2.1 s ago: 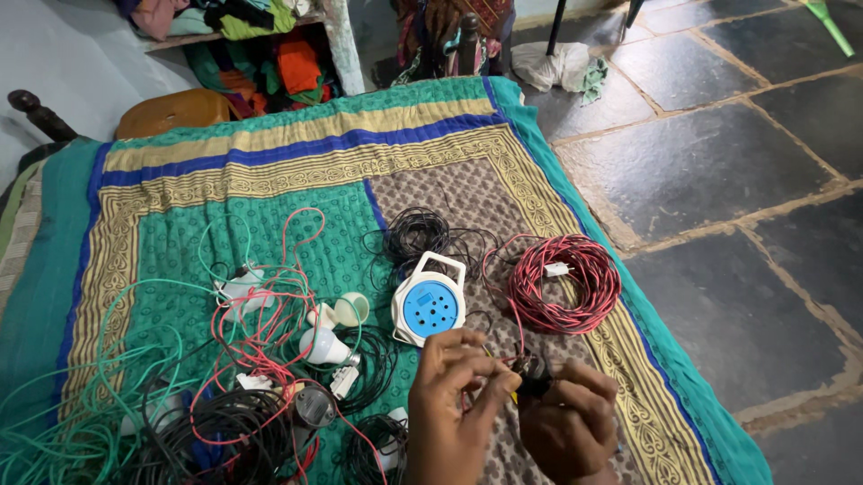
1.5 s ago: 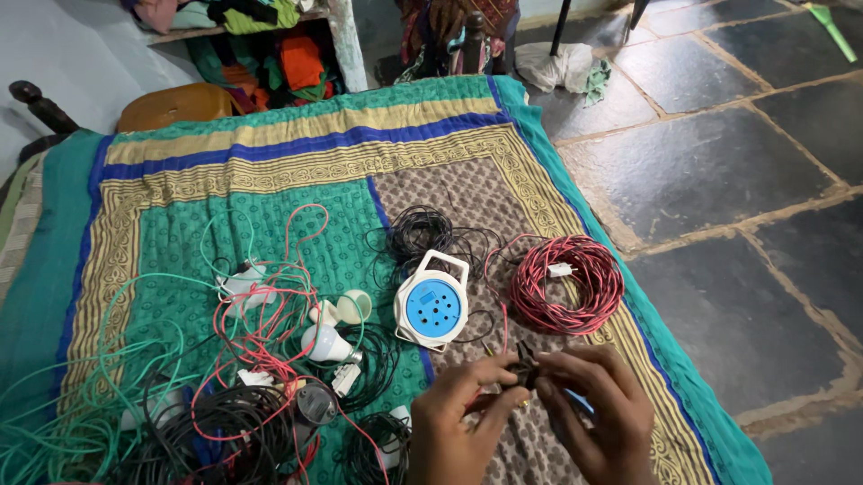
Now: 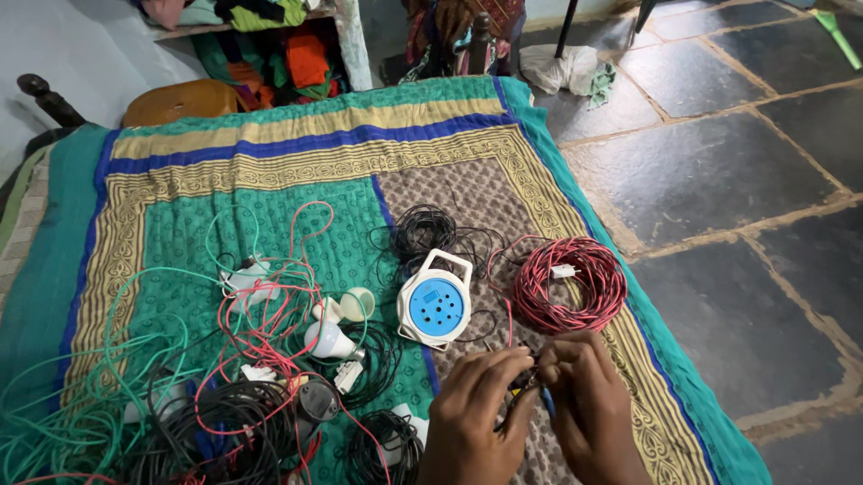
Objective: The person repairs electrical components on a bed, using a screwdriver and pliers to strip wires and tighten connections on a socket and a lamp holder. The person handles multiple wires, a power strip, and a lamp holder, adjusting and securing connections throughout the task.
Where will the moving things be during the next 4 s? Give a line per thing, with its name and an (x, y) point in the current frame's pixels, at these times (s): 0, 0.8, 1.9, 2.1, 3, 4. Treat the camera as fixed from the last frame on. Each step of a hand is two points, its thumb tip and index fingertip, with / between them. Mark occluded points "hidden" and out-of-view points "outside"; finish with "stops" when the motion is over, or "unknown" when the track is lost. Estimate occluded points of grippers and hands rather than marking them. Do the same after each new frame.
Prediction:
small black electrical connector: (530, 373) (531, 372) (528, 364) (533, 366) (540, 363) (551, 368)
yellow-handled screwdriver: (514, 392) (512, 392) (514, 379) (518, 378) (520, 379) (533, 393)
left hand: (531, 396)/(523, 359) (528, 396)/(522, 367) (541, 371)/(532, 347) (543, 373)/(535, 350) (550, 374)/(525, 336) (553, 386)/(544, 343)
right hand: (550, 372)/(551, 364) (551, 382)/(557, 359) (592, 378)/(593, 371) (586, 382)/(586, 375) (590, 377)/(591, 372) (568, 378)/(575, 361)

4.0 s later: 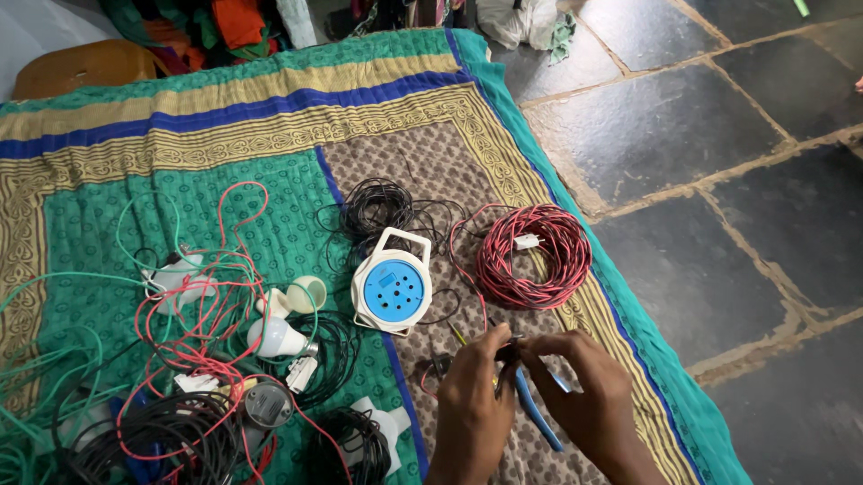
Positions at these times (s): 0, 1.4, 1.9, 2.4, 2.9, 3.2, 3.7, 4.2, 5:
small black electrical connector: (508, 352) (491, 345) (489, 344) (486, 344) (485, 341) (490, 342) (489, 346) stops
yellow-handled screwdriver: (491, 380) hidden (479, 370) (477, 367) (473, 363) (476, 363) (476, 362) (480, 366) (483, 370)
left hand: (512, 369)/(500, 326) (499, 361)/(483, 317) (487, 365)/(480, 317) (486, 362)/(477, 316) (496, 354)/(473, 314) (499, 357)/(474, 317) (499, 361)/(473, 321) (500, 362)/(475, 323) (501, 369)/(484, 324)
right hand: (526, 360)/(533, 343) (502, 351)/(501, 336) (499, 356)/(502, 334) (499, 357)/(498, 334) (540, 326)/(553, 317) (572, 326)/(579, 323) (554, 357)/(552, 351) (542, 350)/(533, 339) (513, 369)/(509, 350)

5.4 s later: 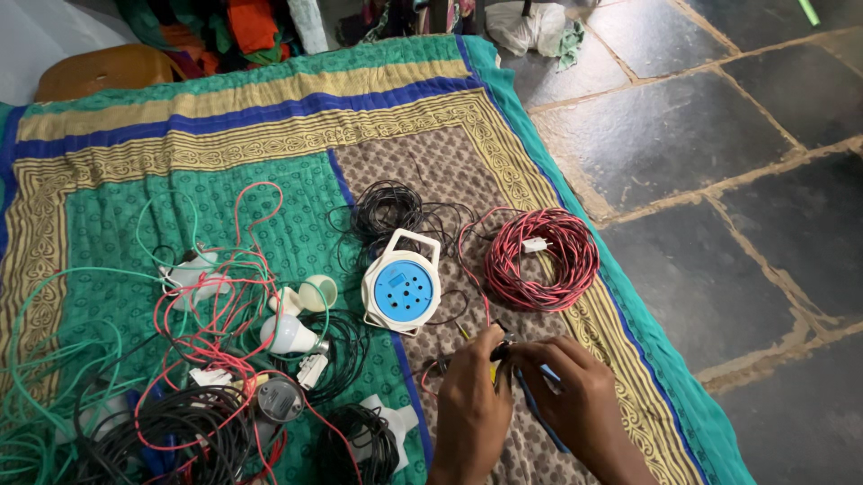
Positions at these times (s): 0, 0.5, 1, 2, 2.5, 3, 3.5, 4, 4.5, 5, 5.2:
small black electrical connector: (500, 352) (501, 349) (497, 349) (449, 339) (452, 340) (454, 341) (456, 342) (460, 346) (465, 346) stops
yellow-handled screwdriver: (492, 372) (489, 370) (486, 368) (548, 330) (527, 347) (530, 344) (529, 343) (521, 341) (525, 341) stops
left hand: (503, 370)/(491, 324) (490, 373)/(491, 325) (506, 364)/(485, 324) (463, 350)/(429, 316) (465, 352)/(436, 318) (470, 353)/(441, 319) (470, 354)/(443, 319) (472, 355)/(450, 324) (472, 358)/(454, 327) stops
right hand: (520, 365)/(517, 349) (513, 369)/(514, 354) (522, 364)/(530, 359) (586, 334)/(580, 314) (562, 364)/(562, 340) (559, 357)/(563, 329) (551, 358)/(566, 326) (551, 357)/(543, 307) (563, 355)/(549, 316) (563, 349)/(555, 308) (560, 344)/(556, 305)

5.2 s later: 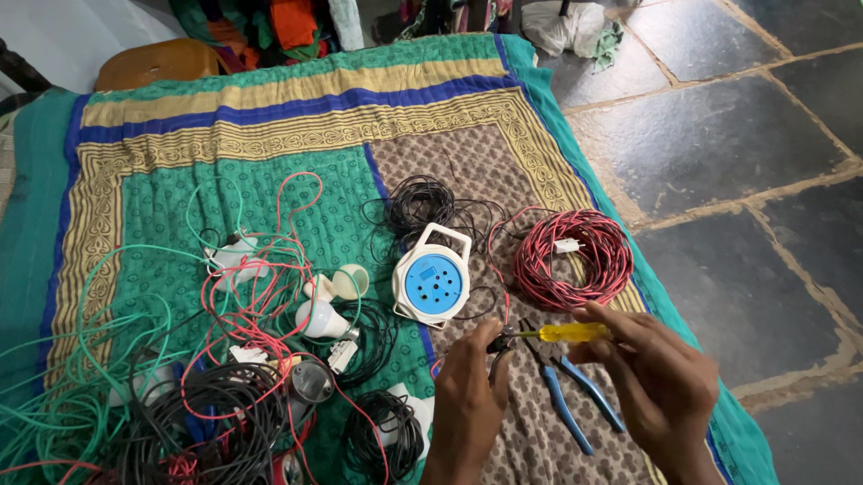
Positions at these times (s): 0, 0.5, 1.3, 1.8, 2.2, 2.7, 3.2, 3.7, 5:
yellow-handled screwdriver: (565, 333) (567, 333) (559, 338) (549, 344) (589, 346) (583, 352) (582, 356) (579, 358) (572, 356)
right hand: (596, 340)/(594, 301) (608, 341)/(596, 298) (589, 350)/(583, 310) (564, 354)/(575, 318) (624, 350)/(639, 319) (617, 363)/(631, 336) (615, 369)/(629, 339) (612, 373)/(622, 344) (599, 372)/(594, 337)

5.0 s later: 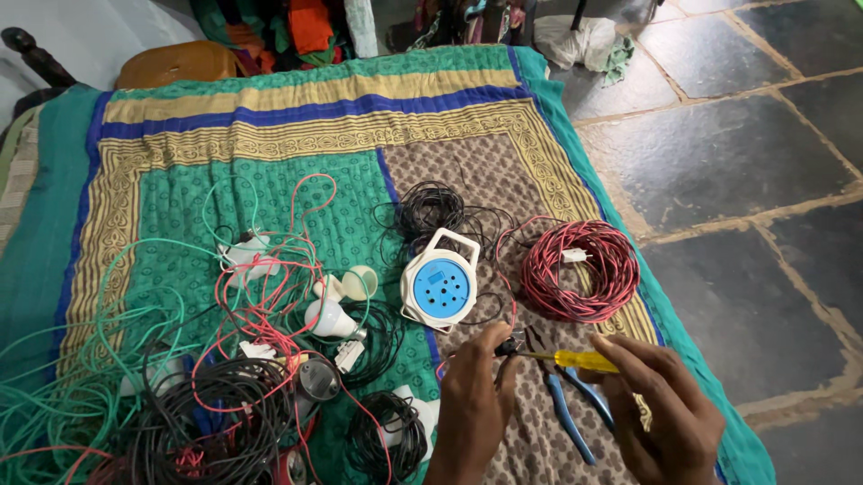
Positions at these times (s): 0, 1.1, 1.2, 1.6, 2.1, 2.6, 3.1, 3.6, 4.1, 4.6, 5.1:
right hand: (608, 376)/(604, 341) (612, 377)/(625, 346) (611, 376)/(624, 345) (604, 386)/(610, 349) (595, 380)/(613, 361) (621, 383)/(609, 350) (592, 379)/(611, 356) (615, 383)/(606, 336) (591, 379)/(619, 355) (608, 376)/(612, 343) (588, 379)/(625, 369)

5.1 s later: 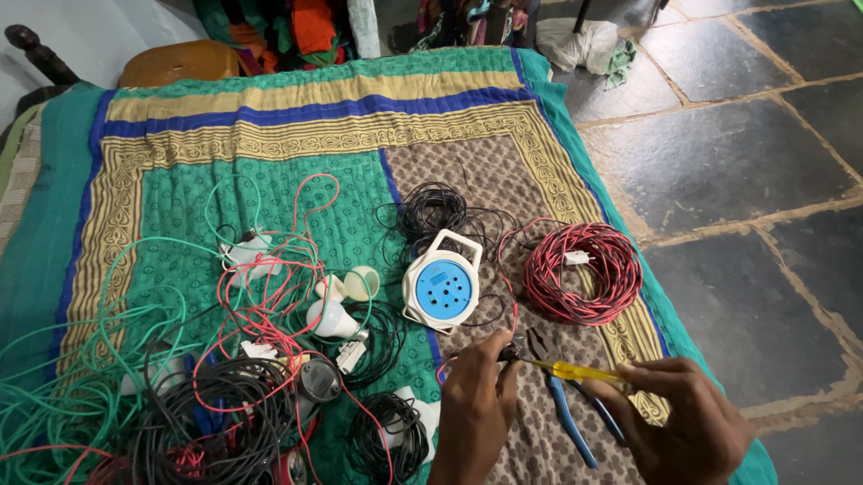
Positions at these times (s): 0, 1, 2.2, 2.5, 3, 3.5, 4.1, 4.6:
right hand: (592, 382)/(630, 372) (615, 384)/(609, 351) (609, 390)/(624, 364) (605, 393)/(612, 371) (596, 388)/(625, 389) (608, 394)/(604, 358) (594, 398)/(603, 365) (594, 392)/(610, 362)

